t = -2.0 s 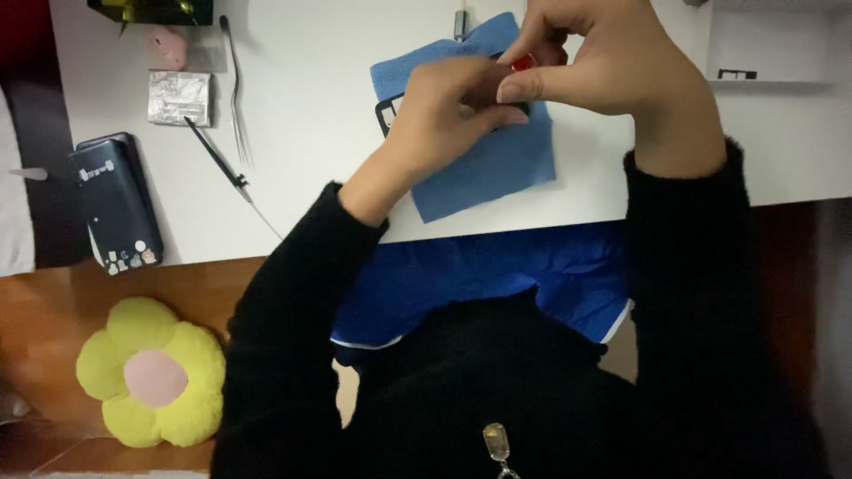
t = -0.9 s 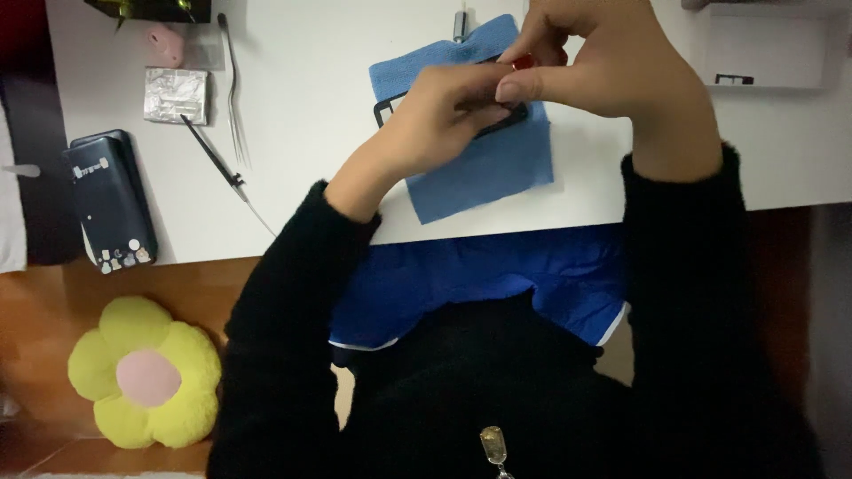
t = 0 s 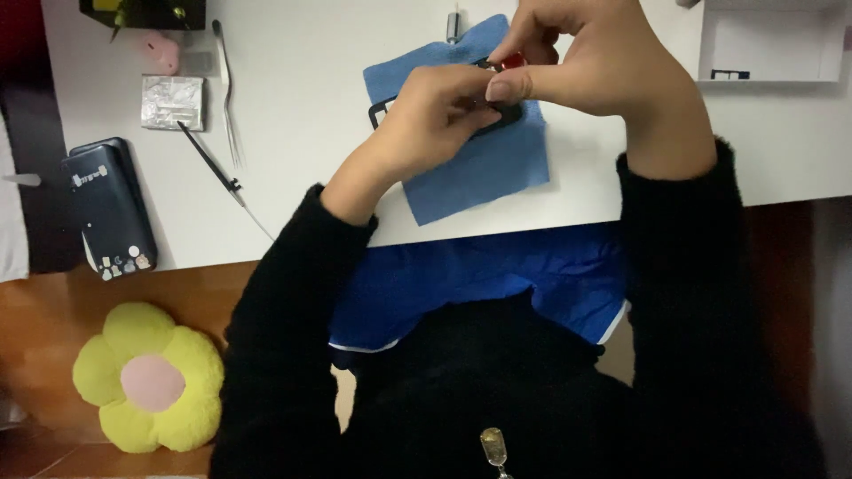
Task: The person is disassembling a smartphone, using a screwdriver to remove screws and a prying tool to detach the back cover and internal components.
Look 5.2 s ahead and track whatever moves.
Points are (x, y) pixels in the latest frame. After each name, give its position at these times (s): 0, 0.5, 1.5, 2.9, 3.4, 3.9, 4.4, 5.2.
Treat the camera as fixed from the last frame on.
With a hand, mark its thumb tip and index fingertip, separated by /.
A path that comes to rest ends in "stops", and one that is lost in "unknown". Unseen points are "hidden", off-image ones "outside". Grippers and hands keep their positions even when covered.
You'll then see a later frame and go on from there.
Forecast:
red precision screwdriver: (513, 61) (508, 52) (475, 31) (472, 29) (463, 35) (455, 22) (454, 34) (452, 23)
left hand: (492, 109)/(503, 106) (498, 98)/(505, 94) (465, 56)/(473, 42) (466, 63)/(478, 24) (485, 62)/(441, 69) (474, 62)/(442, 52) (483, 73)/outside (478, 65)/(443, 60)
right hand: (489, 90)/(503, 66) (482, 75)/(494, 54) (455, 50)/(456, 26) (457, 45)/(452, 21) (452, 34)/(457, 8) (440, 12)/outside (436, 24)/(435, 3) (434, 33)/(435, 11)

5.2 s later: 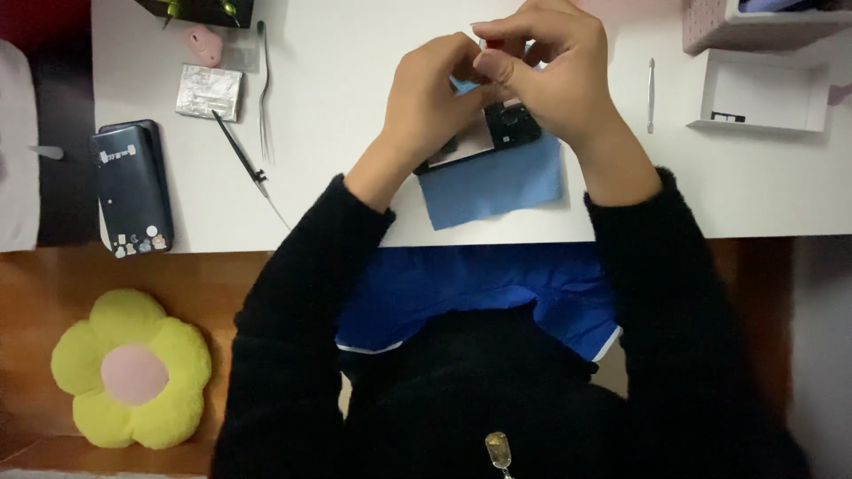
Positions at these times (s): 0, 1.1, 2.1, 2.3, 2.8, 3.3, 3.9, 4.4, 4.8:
red precision screwdriver: (491, 47) (503, 47) (499, 51) (502, 48) (506, 49) (513, 49) (539, 32) (578, 51) hidden
left hand: (507, 86)/(477, 79) (492, 92)/(493, 76) (505, 84)/(493, 66) (494, 77)/(506, 65) (486, 83)/(498, 77) (498, 102)/(492, 75) (492, 169)/(466, 97) (477, 97)/(464, 108) (478, 99)/(461, 102)
right hand: (474, 54)/(478, 34) (478, 52)/(482, 36) (470, 61)/(473, 41) (474, 52)/(479, 37) (478, 46)/(481, 28) (504, 29)/(503, 5) outside outside/(586, 5) (532, 45)/(525, 45)

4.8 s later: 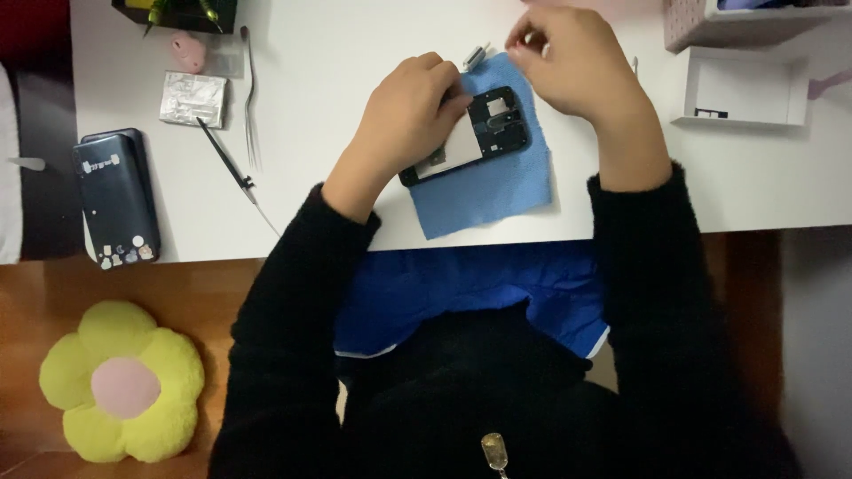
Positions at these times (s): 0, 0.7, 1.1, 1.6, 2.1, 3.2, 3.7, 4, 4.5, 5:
small silver metal tool: (475, 59) (472, 57) (466, 60) (479, 72) (494, 85) (480, 70) (484, 69) (485, 80) (479, 79) (462, 91)
left hand: (465, 99)/(449, 104) (450, 82)/(447, 97) (451, 80)/(445, 89) (430, 92)/(452, 83) (436, 94)/(463, 73) (477, 93)/(476, 91) (467, 81)/(466, 79) (450, 73)/(438, 86) (469, 107)/(455, 98) (434, 92)/(437, 91)
right hand: (517, 45)/(510, 45) (489, 54)/(484, 36) (474, 59)/(476, 50) outside (496, 90)/(502, 83) (491, 70)/(488, 67) (494, 64)/(492, 64) (485, 84)/(489, 80) (486, 77)/(486, 77) (467, 94)/(469, 90)

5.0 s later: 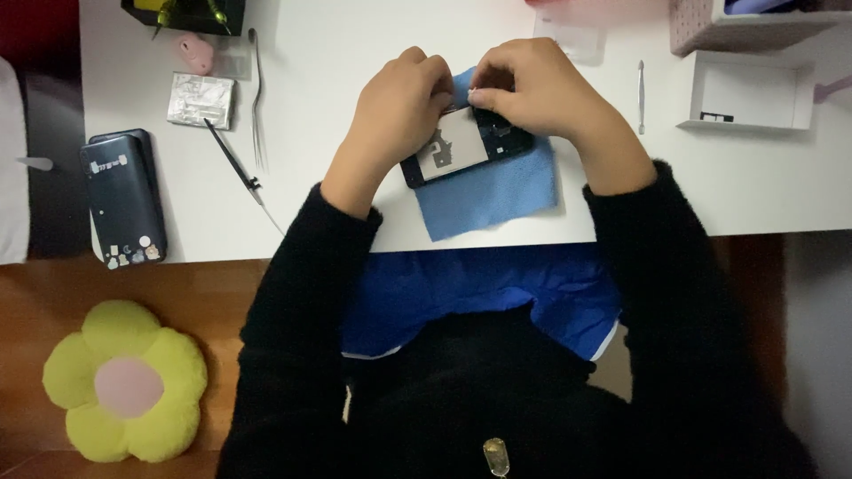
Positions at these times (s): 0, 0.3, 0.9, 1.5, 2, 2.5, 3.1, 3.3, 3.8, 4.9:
small silver metal tool: (471, 94) (477, 105) (482, 139) (490, 141) (499, 137) (504, 123) (505, 113) (515, 105) (523, 90) (528, 104)
left hand: (441, 94)/(443, 93) (442, 92)/(443, 92) (456, 99)/(440, 92) stops
right hand: (473, 97)/(475, 93) (482, 107)/(479, 107) (486, 145)/(486, 141) (493, 144)/(492, 144) (506, 140)/(504, 138) (508, 125)/(509, 122) (509, 109)/(506, 106) (517, 96)/(515, 96) (527, 80)/(523, 80) (533, 98)/(529, 100)

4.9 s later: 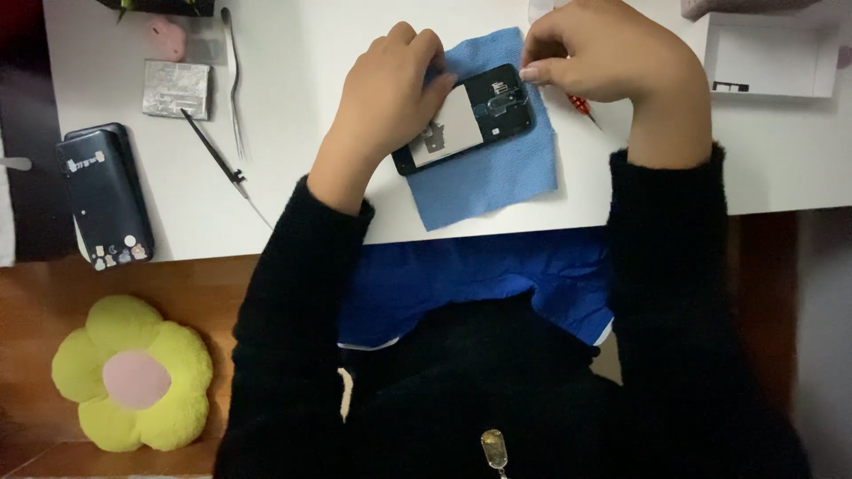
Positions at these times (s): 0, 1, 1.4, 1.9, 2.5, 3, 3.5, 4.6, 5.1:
small silver metal tool: (523, 80) (523, 82) (520, 83) (519, 84) (519, 85) (519, 84) (521, 82) (523, 100) (522, 99)
right hand: (528, 74)/(524, 75) (527, 72)/(523, 73) (526, 74)/(522, 74) (526, 76)/(521, 70) (524, 77)/(522, 77) (526, 77)/(522, 71) (527, 73)/(523, 67) (525, 95)/(528, 98) (527, 93)/(525, 93)

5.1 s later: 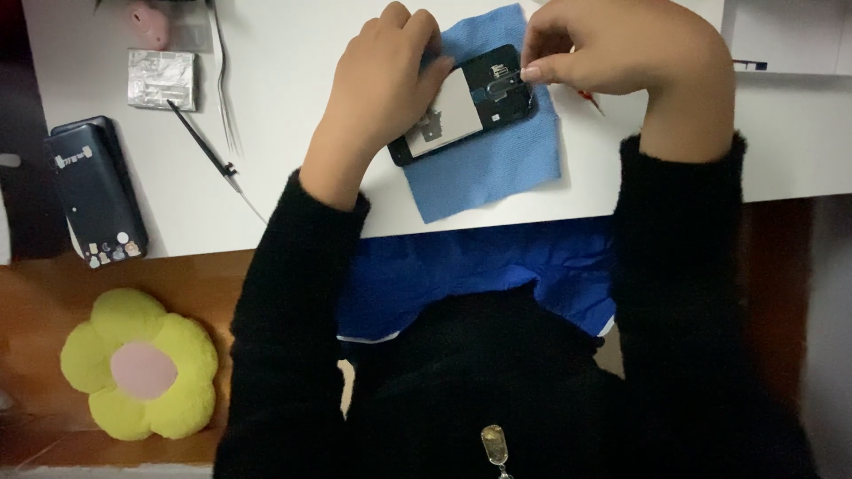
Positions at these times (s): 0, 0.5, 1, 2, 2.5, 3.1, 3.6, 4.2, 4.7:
small silver metal tool: (524, 81) (522, 83) (526, 82) (525, 66) (520, 63) (518, 64) (517, 65) (519, 61) (524, 55)
right hand: (529, 74)/(527, 74) (525, 78)/(527, 78) (531, 75)/(529, 70) (535, 60)/(526, 48) (526, 52)/(518, 48) (521, 52)/(515, 54) (522, 52)/(514, 49) (526, 49)/(517, 40) (534, 44)/(523, 44)

